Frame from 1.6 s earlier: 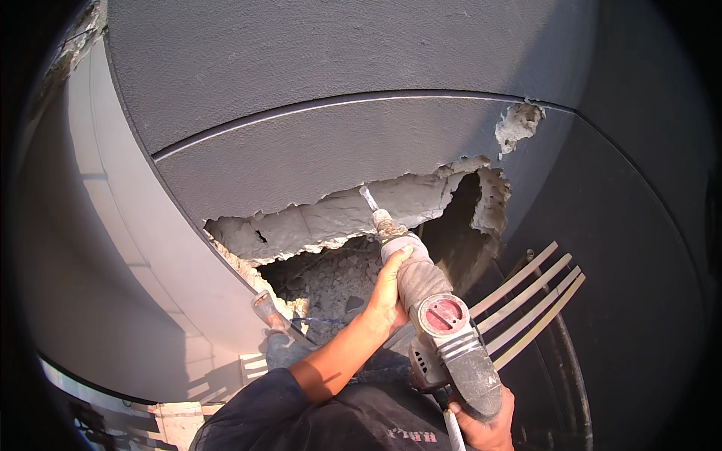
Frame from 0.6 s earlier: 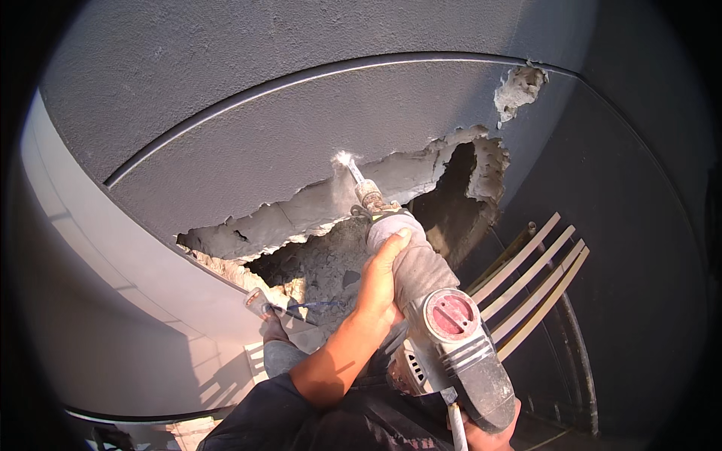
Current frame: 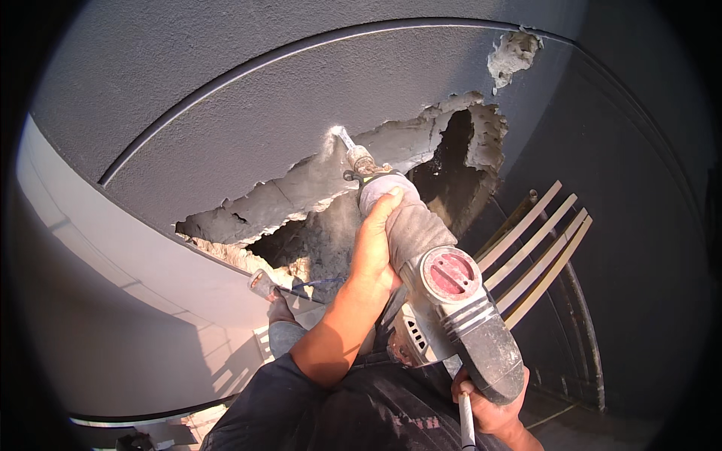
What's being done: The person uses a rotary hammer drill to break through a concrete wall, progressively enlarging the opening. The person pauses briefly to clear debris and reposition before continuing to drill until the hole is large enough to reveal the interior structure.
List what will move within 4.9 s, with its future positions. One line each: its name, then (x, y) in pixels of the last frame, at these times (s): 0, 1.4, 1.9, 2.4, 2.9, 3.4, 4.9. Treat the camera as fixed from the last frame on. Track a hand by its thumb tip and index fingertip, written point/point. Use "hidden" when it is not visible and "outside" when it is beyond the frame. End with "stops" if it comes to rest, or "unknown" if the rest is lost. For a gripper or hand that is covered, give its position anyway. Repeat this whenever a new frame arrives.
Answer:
rotary hammer drill: (440, 268) (424, 258) (410, 287) (446, 314) (433, 303) (430, 300) (407, 311)
left hand: (396, 193)/(410, 201) (381, 187)/(396, 194) (381, 219)/(394, 225) (406, 246)/(418, 250) (388, 228)/(401, 232) (383, 218)/(398, 223) (356, 239)/(369, 243)
right hand: (457, 399)/(462, 387) (442, 376)/(447, 352) (425, 373)/(425, 358) (465, 400)/(462, 387) (453, 404)/(456, 400) (450, 401)/(455, 393) (437, 404)/(439, 394)

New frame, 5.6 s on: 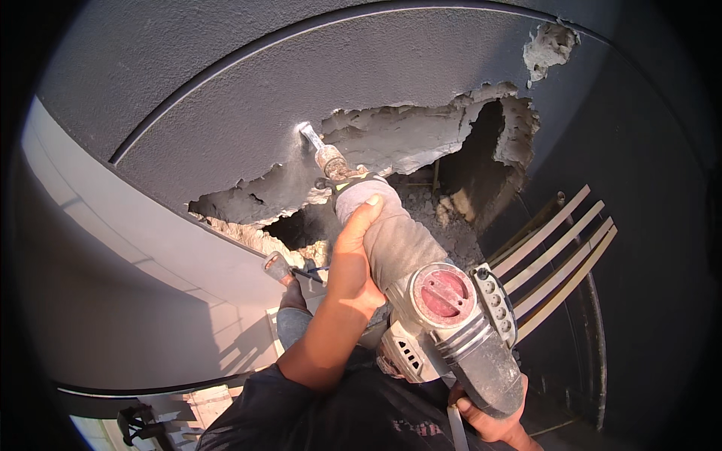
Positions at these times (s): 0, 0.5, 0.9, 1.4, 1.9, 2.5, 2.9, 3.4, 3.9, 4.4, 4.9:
rotary hammer drill: (432, 288) (440, 267) (443, 258) (439, 233) (441, 242) (433, 293) (400, 259) (392, 216) (395, 267) (416, 295) (392, 286)
left hand: (374, 206)/(392, 208) (367, 178)/(390, 181) (368, 169)/(390, 176) (365, 161)/(386, 161) (377, 165)/(393, 170) (379, 220)/(396, 225) (347, 189)/(363, 194) (330, 159)/(352, 163) (352, 209)/(366, 211) (356, 232)/(371, 231) (327, 212)/(346, 215)
right hand: (454, 401)/(459, 394) (479, 396)/(494, 357) (487, 394)/(506, 347) (502, 375)/(512, 340) (483, 351)/(485, 330) (464, 388)/(465, 364) (439, 366)/(443, 351) (444, 332)/(450, 291) (424, 346)/(420, 338) (458, 380)/(454, 371) (433, 383)/(439, 360)

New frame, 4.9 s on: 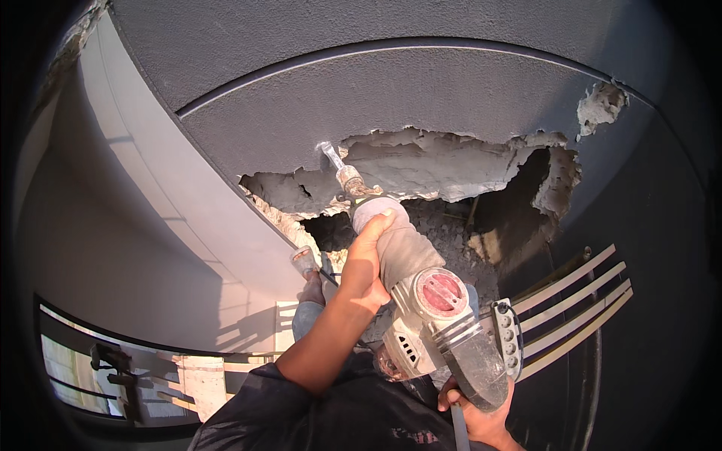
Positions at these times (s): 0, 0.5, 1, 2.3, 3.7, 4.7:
rotary hammer drill: (431, 291) (433, 284) (418, 278) (409, 295) (409, 282) (402, 272)
left hand: (387, 213)/(401, 221) (386, 205)/(399, 212) (375, 202)/(390, 208) (363, 224)/(380, 227) (361, 213)/(372, 220) (352, 204)/(365, 209)
right hand: (447, 388)/(455, 369) (449, 383)/(456, 376) (439, 377)/(447, 356) (431, 389)/(435, 373) (435, 371)/(440, 355) (435, 359)/(442, 348)

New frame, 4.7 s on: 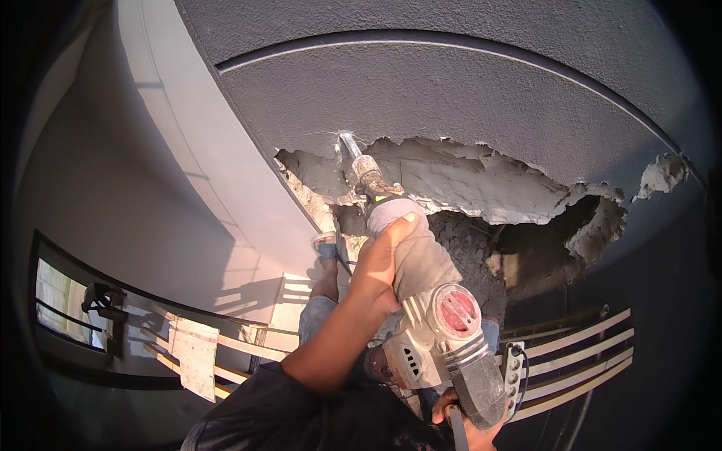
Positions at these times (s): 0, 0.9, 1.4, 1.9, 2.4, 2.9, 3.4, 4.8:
rotary hammer drill: (446, 309) (410, 303) (401, 321) (419, 336) (378, 333) (323, 341) (312, 345) (494, 370)
left hand: (409, 219)/(420, 226) (391, 228)/(401, 228) (383, 252)/(398, 254) (402, 269)/(413, 272) (352, 279)/(365, 281) (292, 306)/(312, 303) (282, 312)/(301, 310) (531, 298)/(531, 315)
right hand: (450, 402)/(460, 392) (410, 374)/(411, 363) (397, 395)/(400, 385) (413, 410)/(415, 402) (399, 404)/(399, 392) (358, 404)/(362, 380) (340, 395)/(344, 375) (429, 446)/(457, 428)

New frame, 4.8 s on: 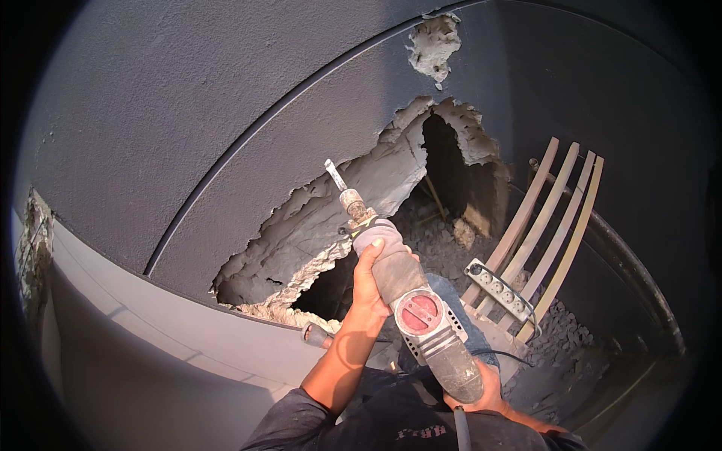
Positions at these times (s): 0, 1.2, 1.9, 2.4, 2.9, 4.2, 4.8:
rotary hammer drill: (413, 304) (380, 276) (376, 271) (382, 266) (419, 269) (413, 282) (405, 259)
left hand: (377, 241)/(403, 248) (363, 205)/(387, 215) (357, 198)/(382, 208) (364, 195)/(386, 205) (390, 209)/(408, 215) (378, 215)/(391, 218) (370, 198)/(382, 201)
right hand: (441, 396)/(453, 365) (387, 391)/(409, 348) (382, 392)/(403, 342) (392, 379)/(413, 334) (441, 353)/(450, 320) (436, 379)/(441, 353) (426, 367)/(432, 334)

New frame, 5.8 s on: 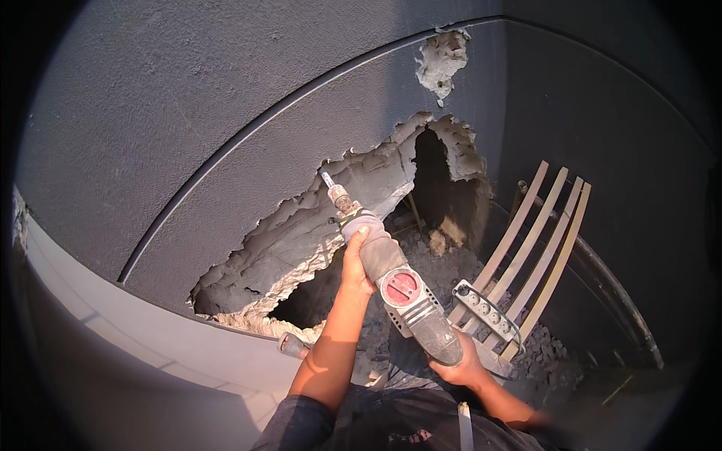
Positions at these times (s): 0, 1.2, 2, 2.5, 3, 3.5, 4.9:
rotary hammer drill: (396, 282) (448, 268) (424, 250) (421, 245) (432, 264) (451, 282) (440, 275)
left hand: (367, 229)/(385, 234) (419, 201)/(428, 208) (401, 184)/(410, 192) (401, 182)/(410, 190) (411, 203)/(420, 209) (437, 222)/(447, 232) (427, 223)/(436, 231)
right hand: (433, 359)/(433, 339) (461, 370)/(464, 353) (432, 360)/(440, 333) (438, 331)/(441, 316) (441, 348)/(444, 334) (449, 369)/(455, 352) (436, 355)/(446, 335)

